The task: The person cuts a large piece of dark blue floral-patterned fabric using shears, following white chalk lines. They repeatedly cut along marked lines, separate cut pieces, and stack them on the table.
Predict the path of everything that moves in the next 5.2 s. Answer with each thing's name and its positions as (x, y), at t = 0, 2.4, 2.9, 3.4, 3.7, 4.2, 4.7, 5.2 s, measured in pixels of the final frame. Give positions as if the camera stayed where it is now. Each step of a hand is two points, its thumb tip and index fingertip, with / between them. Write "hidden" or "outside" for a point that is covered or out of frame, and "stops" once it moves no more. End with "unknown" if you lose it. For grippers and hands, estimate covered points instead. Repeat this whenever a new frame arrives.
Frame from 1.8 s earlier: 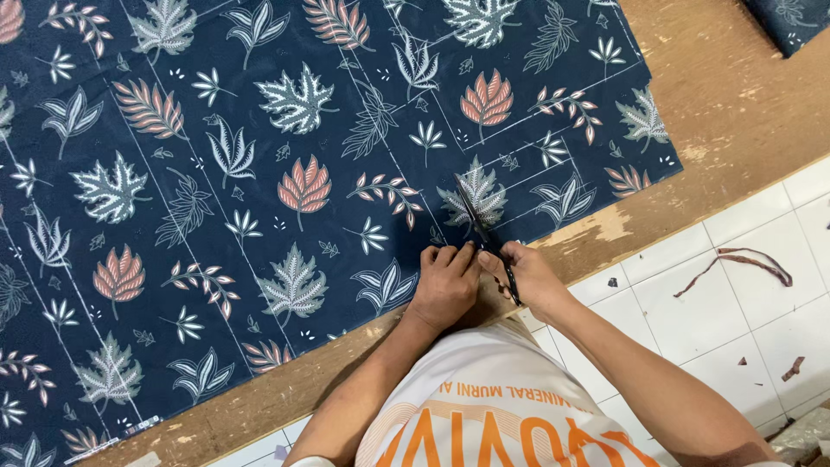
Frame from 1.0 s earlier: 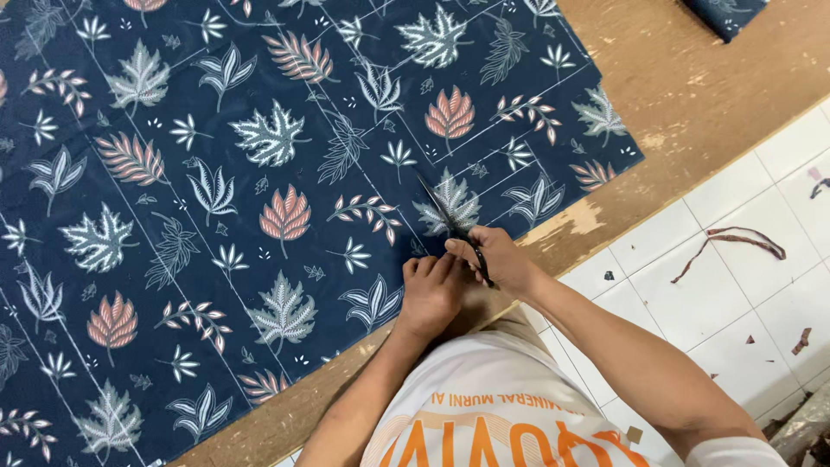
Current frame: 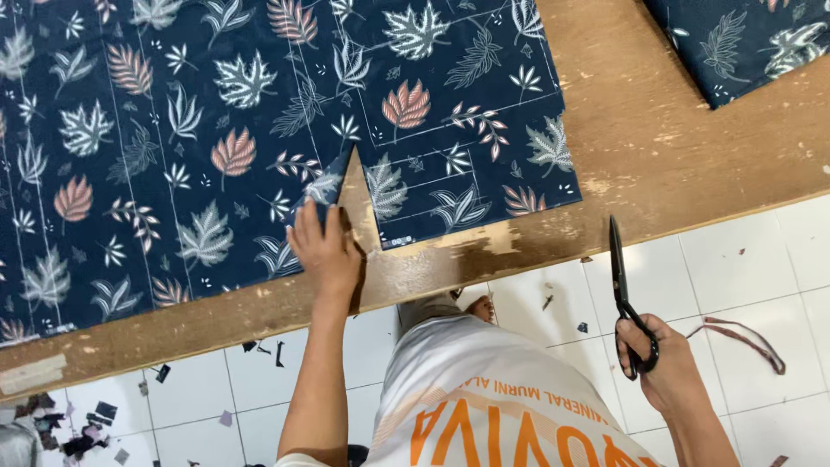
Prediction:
black tailor's shears: (624, 304) hidden hidden hidden (543, 244) (511, 233) (474, 226) (473, 234)
large navy leaf-print fabric with chalk lines: (207, 143) hidden hidden hidden (67, 285) stops

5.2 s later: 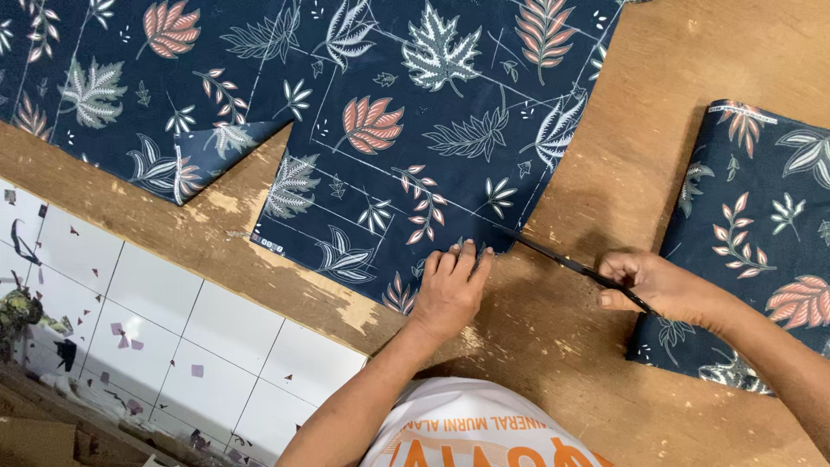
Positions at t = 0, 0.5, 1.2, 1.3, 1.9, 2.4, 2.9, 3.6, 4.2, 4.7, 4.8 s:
black tailor's shears: (581, 270) (585, 275) (564, 266) (561, 263) (538, 246) (524, 237) (497, 219) (460, 193) (428, 175) (402, 168) (395, 166)
left hand: (476, 275)/(487, 250) (478, 279)/(491, 253) (487, 286)/(501, 262) (491, 289)/(504, 263) (496, 292)/(508, 264) (499, 299)/(507, 268) (501, 292)/(507, 266) (505, 286)/(509, 258) (506, 283)/(508, 261) (510, 286)/(513, 265) (510, 289)/(513, 266)
right hand: (597, 302)/(611, 292) (596, 301)/(621, 306) (584, 304)/(610, 301) (578, 300)/(604, 297) (550, 281)/(574, 274) (534, 267)/(556, 262) (507, 248)/(535, 247) (466, 217)/(493, 218) (435, 195)/(460, 202) (404, 185)/(433, 192) (398, 184)/(430, 189)

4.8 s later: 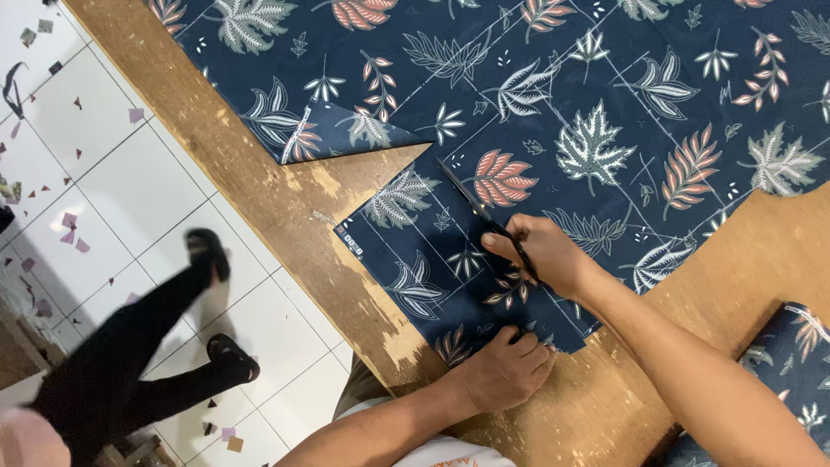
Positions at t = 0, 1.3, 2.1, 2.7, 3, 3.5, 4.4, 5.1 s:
black tailor's shears: (488, 218) (657, 418) (695, 406) (677, 389) outside (645, 463) (581, 449) (584, 452)
small rectangular chalk-marked fabric piece: hidden (581, 320) (604, 323) (610, 332) (728, 359) (706, 357) (715, 371) (706, 351)
left hand: (539, 374)/(550, 354) (570, 228)/(565, 198) (570, 263)/(583, 218) (589, 266)/(611, 240) (616, 339)/(625, 330) (624, 370)/(633, 351) (631, 414)/(665, 405) (630, 423)/(648, 421)
right hand: (484, 239)/(510, 254) (617, 428)/(624, 443) (656, 417)/(665, 432) (642, 419)/(664, 418) outside outside outside outside

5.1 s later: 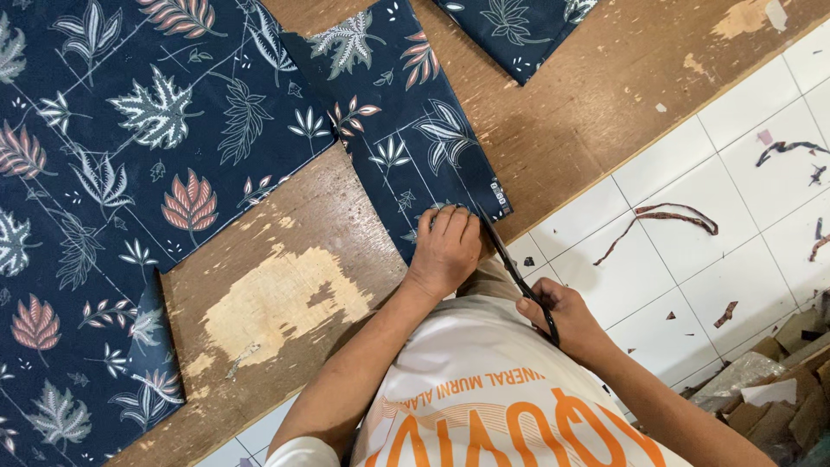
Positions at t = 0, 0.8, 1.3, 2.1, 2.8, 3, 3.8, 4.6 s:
black tailor's shears: (516, 275) (500, 237) (486, 211) (474, 186) (500, 191) (527, 188) (505, 202) (494, 197)
small rectangular chalk-marked fabric piece: (405, 145) (407, 137) (405, 135) (407, 138) (409, 149) (410, 153) (407, 194) (401, 192)
left hand: (473, 235)/(473, 217) (477, 237)/(480, 217) (485, 241)/(478, 220) (490, 245)/(485, 233) (463, 258)/(469, 238) (433, 278)/(439, 260) (433, 188)/(396, 166) (438, 187)/(395, 166)
right hand: (516, 303)/(530, 311) (497, 258)/(513, 272) (486, 236)/(498, 246) (477, 209)/(487, 226) (512, 210)/(527, 226) (545, 207)/(562, 216) (525, 230)/(532, 220) (510, 222)/(524, 222)

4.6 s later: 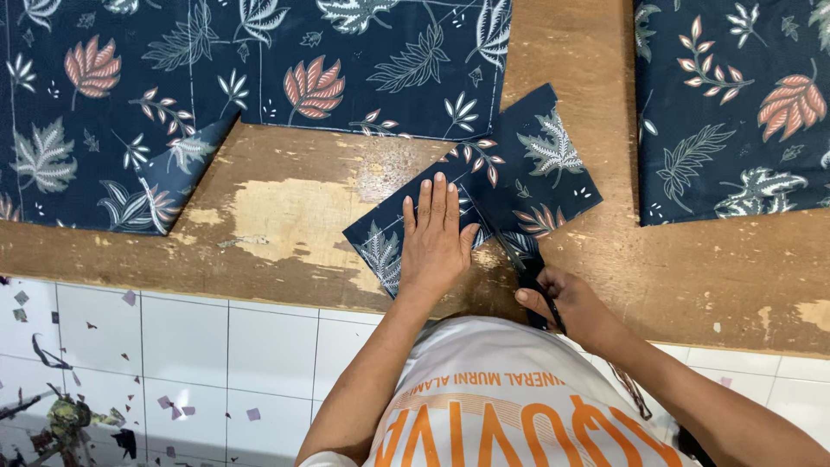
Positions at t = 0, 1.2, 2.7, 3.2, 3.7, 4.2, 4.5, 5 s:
black tailor's shears: (519, 265) (503, 243) (649, 260) (789, 290) (600, 287) (537, 293) (532, 294) (513, 287)
small rectangular chalk-marked fabric piece: (438, 214) (431, 216) (422, 243) (383, 254) (390, 228) (404, 216) (407, 213) (393, 207)
irregular navy leaf-print fabric offcut: hidden hidden (635, 242) (776, 249) (759, 262) stops
left hand: (475, 227)/(449, 186) (478, 229)/(448, 188) (643, 287)/(658, 268) (450, 247)/(419, 218) (428, 267)/(436, 247) (435, 252)/(418, 209) (427, 223)/(397, 186) (433, 233)/(409, 195)
right hand: (519, 296)/(533, 303) (500, 263)/(517, 274) (635, 289)/(656, 277) (770, 288)/(779, 284) (604, 315)/(609, 311) (549, 318)/(557, 317) (541, 327)/(553, 325) (519, 320)/(530, 316)

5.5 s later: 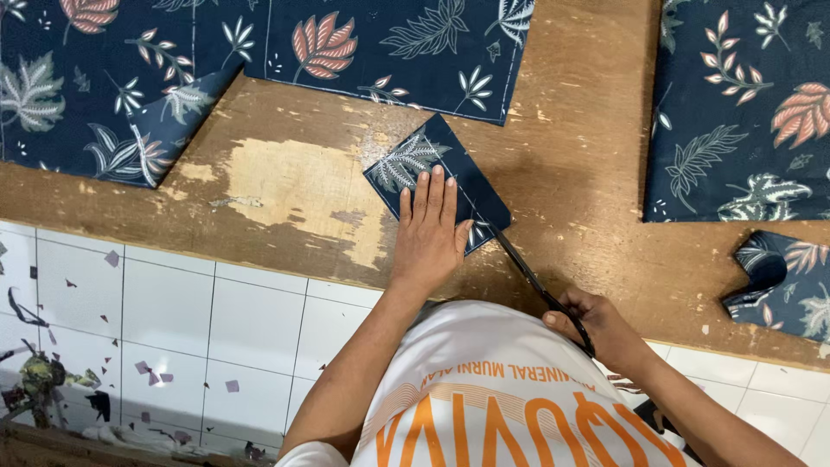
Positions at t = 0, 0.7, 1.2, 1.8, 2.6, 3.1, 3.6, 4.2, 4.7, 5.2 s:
black tailor's shears: (537, 285) (523, 270) (509, 249) (502, 231) (484, 207) (478, 198) (531, 207) (542, 283) (511, 276) (515, 282)
small rectangular chalk-marked fabric piece: (436, 189) (437, 189) (439, 185) (438, 181) (429, 174) (427, 178) (415, 179) (395, 175) (398, 170) (402, 178)
left hand: (470, 224)/(449, 181) (472, 225)/(450, 178) (473, 225)/(449, 177) (477, 222)/(450, 172) (473, 218)/(446, 171) (473, 222)/(447, 174) (465, 205)/(431, 163) (433, 242)/(429, 224) (425, 236)/(431, 222) (429, 235)/(430, 228)
right hand: (546, 317)/(557, 325) (527, 303)/(541, 308) (514, 289)/(530, 295) (503, 264)/(520, 270) (484, 230)/(499, 237) (478, 219)/(495, 227) (530, 241)/(541, 239) (555, 319)/(569, 314) (521, 309)/(538, 311) (523, 317)/(541, 317)

